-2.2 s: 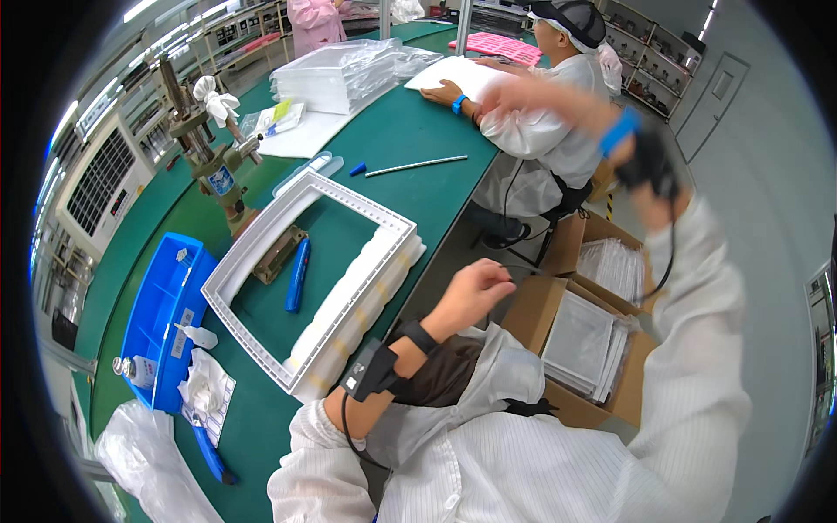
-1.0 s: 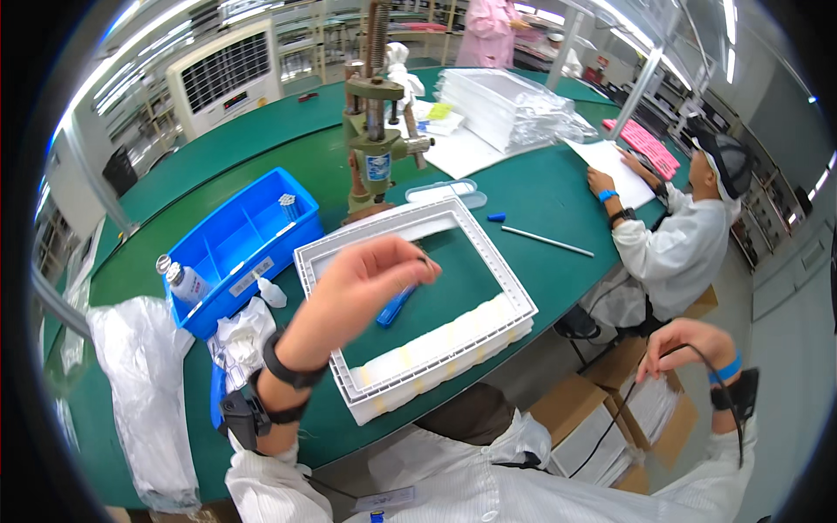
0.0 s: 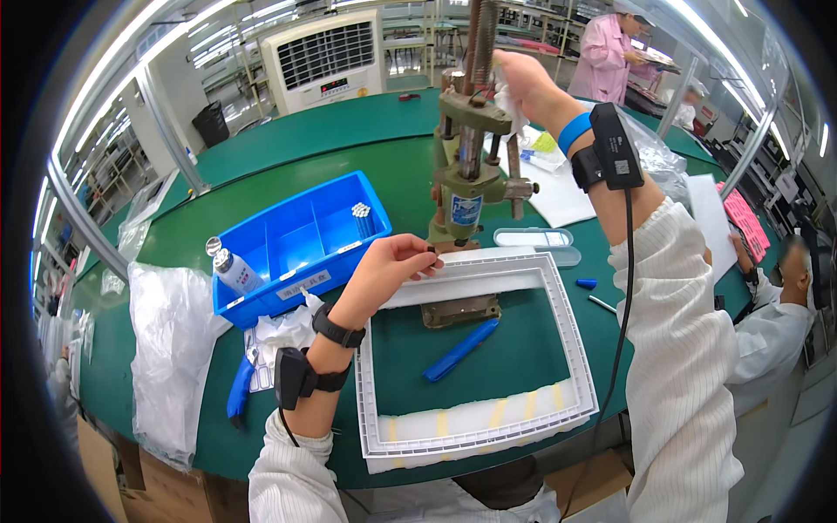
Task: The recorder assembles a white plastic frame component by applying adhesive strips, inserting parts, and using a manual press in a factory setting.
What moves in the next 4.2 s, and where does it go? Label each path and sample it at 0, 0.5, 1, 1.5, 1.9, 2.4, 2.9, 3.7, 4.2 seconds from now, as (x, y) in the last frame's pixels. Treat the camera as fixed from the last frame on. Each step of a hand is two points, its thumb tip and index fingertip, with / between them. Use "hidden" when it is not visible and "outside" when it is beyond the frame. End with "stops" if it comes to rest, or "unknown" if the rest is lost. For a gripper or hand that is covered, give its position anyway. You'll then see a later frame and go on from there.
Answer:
press lever with white cloth-wrapped handle: (510, 105) (537, 130) (544, 147) (551, 150) (557, 163) (557, 238) (541, 260) (513, 268) hidden
small black metal piece: (433, 250) (440, 266) (449, 249) (446, 256) (454, 254) (457, 252) (456, 252) hidden hidden
left hand: (433, 254)/(435, 255) (439, 273)/(438, 265) (448, 256)/(443, 254) (444, 264)/(439, 257) (453, 261)/(447, 252) (456, 259)/(448, 252) (455, 260)/(446, 251) (446, 257)/(446, 248) (464, 237)/(459, 228)
right hand: (485, 52)/(483, 64) (555, 45)/(542, 47) (565, 57)/(551, 52) (557, 59)/(546, 57) (570, 77)/(559, 78) (592, 232)/(585, 230) (553, 326)/(547, 329) (525, 323)/(540, 323) (567, 96)/(553, 87)

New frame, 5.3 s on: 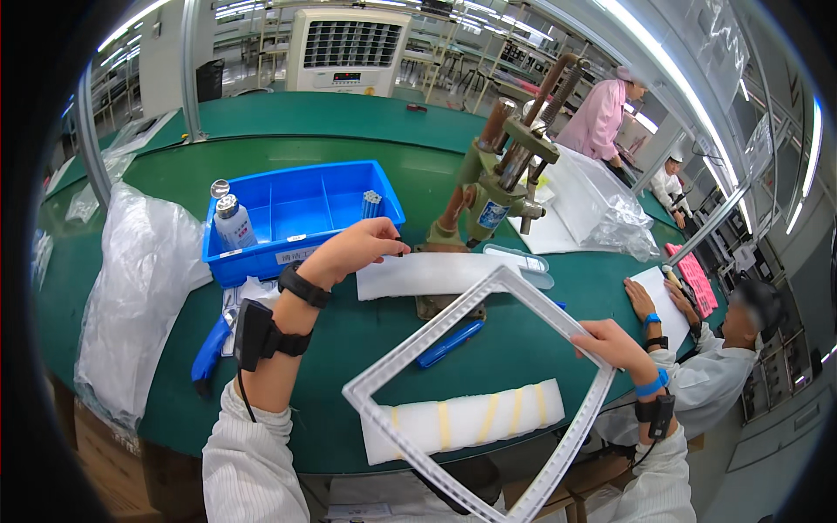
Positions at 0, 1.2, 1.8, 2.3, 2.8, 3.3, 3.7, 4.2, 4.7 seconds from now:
white rectangular plastic frame: (481, 392) (472, 366) stops
press lever with white cloth-wrapped handle: (539, 118) (539, 118) (534, 143) (584, 170) (577, 171) (572, 170) (585, 230) (555, 263) (533, 271)
small black metal piece: (400, 252) (452, 255) stops
left hand: (404, 247)/(398, 248) (450, 259)/(445, 253) (456, 267)/(448, 261) (456, 269)/(449, 260) (454, 269)/(449, 258) stops
right hand: (574, 336)/(580, 347) (539, 221)/(534, 225) (519, 90)/(513, 94) (597, 113)/(582, 108) (591, 111)/(580, 108) (587, 105)/(575, 103) (614, 221)/(605, 216) (559, 319)/(553, 319) (514, 330)/(519, 334)

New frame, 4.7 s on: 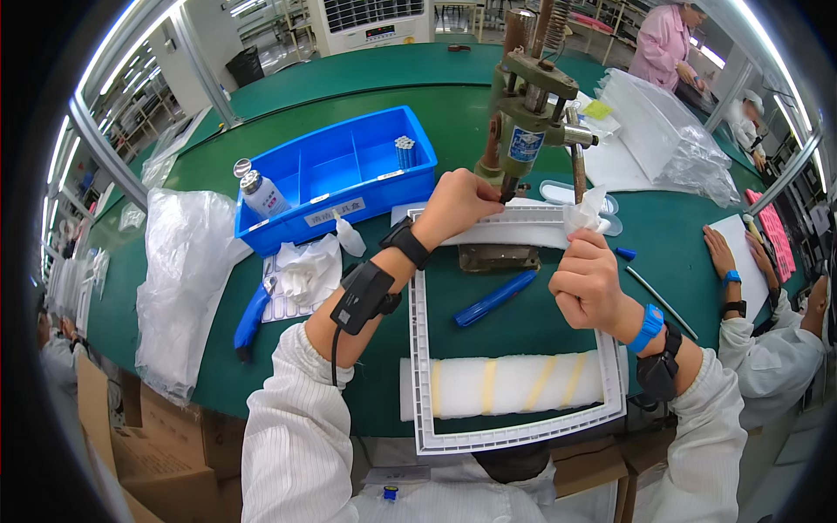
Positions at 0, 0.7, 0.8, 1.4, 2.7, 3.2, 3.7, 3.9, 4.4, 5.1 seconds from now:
white rectangular plastic frame: (513, 327) (513, 327) (513, 327) (513, 327) (538, 349) (525, 328) (508, 305) stops
press lever with white cloth-wrapped handle: (585, 213) (584, 213) (583, 212) (613, 179) (568, 42) (568, 42) (568, 42) (568, 42) (568, 42) (568, 60)
small black metal piece: (504, 201) (505, 200) (504, 200) (504, 199) (471, 191) (455, 204) (459, 194) (461, 194) (493, 192) (500, 199)
left hand: (499, 209)/(494, 195) (502, 208)/(498, 196) (501, 208)/(495, 196) (499, 207)/(494, 196) (470, 199)/(465, 192) (454, 212)/(455, 208) (455, 199)/(452, 197) (454, 198)/(451, 195) (487, 198)/(483, 192) (499, 205)/(493, 199)
right hand: (566, 285)/(570, 291) (559, 285)/(566, 289) (558, 285)/(565, 289) (649, 205)/(639, 213) (643, 333)/(648, 331) (596, 258)/(594, 248) (553, 223)/(549, 216) (548, 220)/(545, 212) (538, 221)/(532, 207) outside

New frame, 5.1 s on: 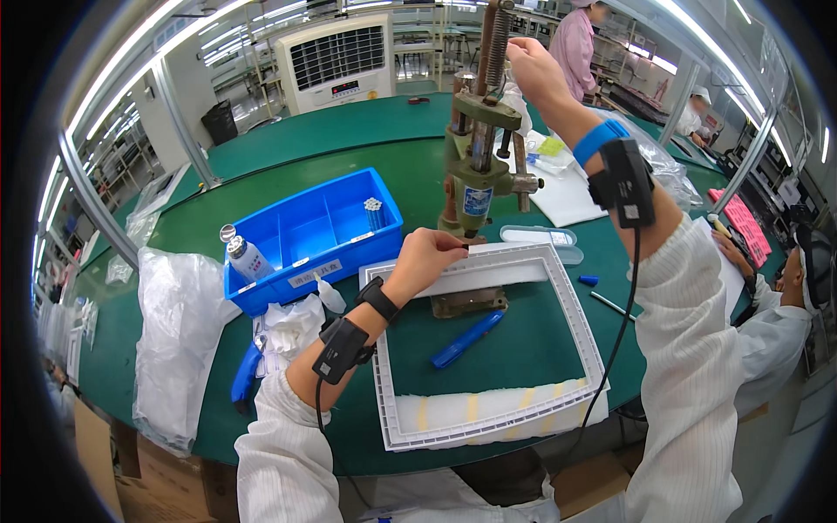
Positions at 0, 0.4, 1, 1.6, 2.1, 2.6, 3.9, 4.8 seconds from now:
press lever with white cloth-wrapped handle: (515, 107) (513, 114) (543, 125) (548, 146) (558, 207) (558, 212) (547, 240) (534, 251)
right hand: (503, 45)/(511, 44) (491, 58)/(489, 66) (562, 54)/(544, 47) (578, 85)/(556, 80) (585, 210)/(565, 210) (587, 233)/(565, 237) (562, 309)/(551, 312) (535, 325)/(542, 327)

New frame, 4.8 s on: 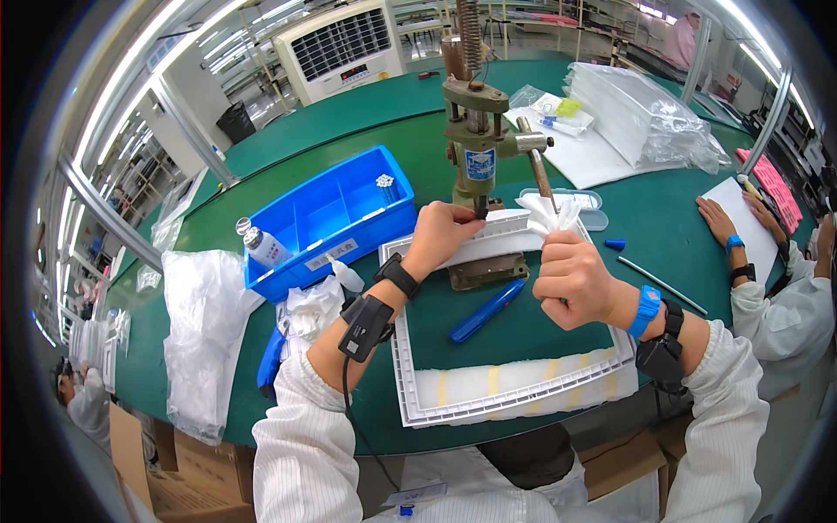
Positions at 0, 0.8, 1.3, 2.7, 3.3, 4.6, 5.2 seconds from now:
white rectangular plastic frame: (505, 314) (505, 314) (505, 314) (516, 311) (566, 355) (509, 331) (509, 331)
press lever with white cloth-wrapped handle: (551, 214) (546, 215) (548, 215) (508, 62) stops
small black metal piece: (480, 216) (481, 215) (480, 214) (441, 211) (449, 224) (445, 212) (427, 211)
left hand: (482, 225)/(473, 218) (482, 225)/(473, 218) (482, 223)/(474, 216) (441, 215)/(439, 216) (448, 234)/(448, 232) (442, 217)/(439, 211) (434, 216)/(434, 213)
right hand: (554, 294)/(561, 295) (543, 291)/(553, 293) (544, 289)/(554, 291) (620, 299)/(627, 301) (604, 253)/(605, 258) (634, 304)/(626, 282) (633, 344)/(623, 327)

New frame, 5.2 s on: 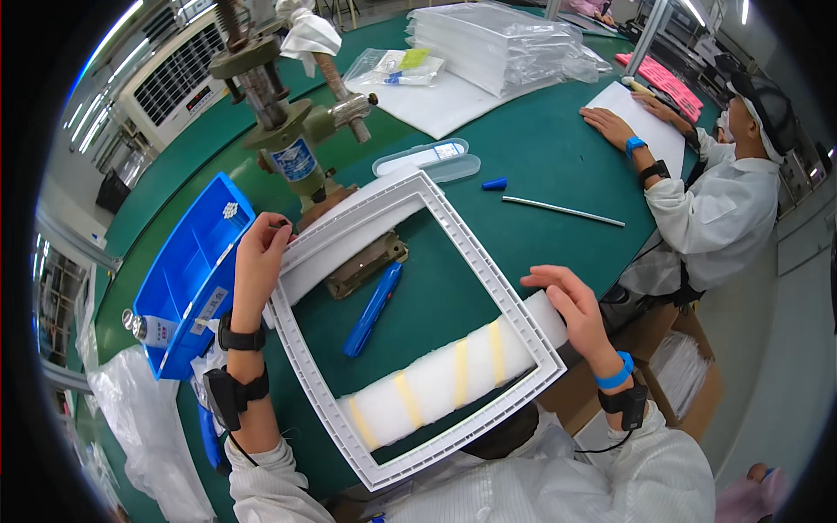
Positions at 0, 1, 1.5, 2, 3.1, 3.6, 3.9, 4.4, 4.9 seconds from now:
press lever with white cloth-wrapped handle: (314, 42) (314, 42) (325, 41) (311, 27) (317, 28) (316, 35) (320, 36) (346, 62) (327, 37)
small black metal piece: (281, 225) (335, 206) (338, 207) (332, 211) stops
left hand: (289, 228)/(289, 225) (334, 211)/(330, 211) (340, 215)/(330, 214) (338, 219)/(326, 215) (333, 218)/(324, 213) stops
right hand: (551, 288)/(534, 273) outside (282, 7)/(295, 1) outside outside outside outside (341, 34)/outside outside

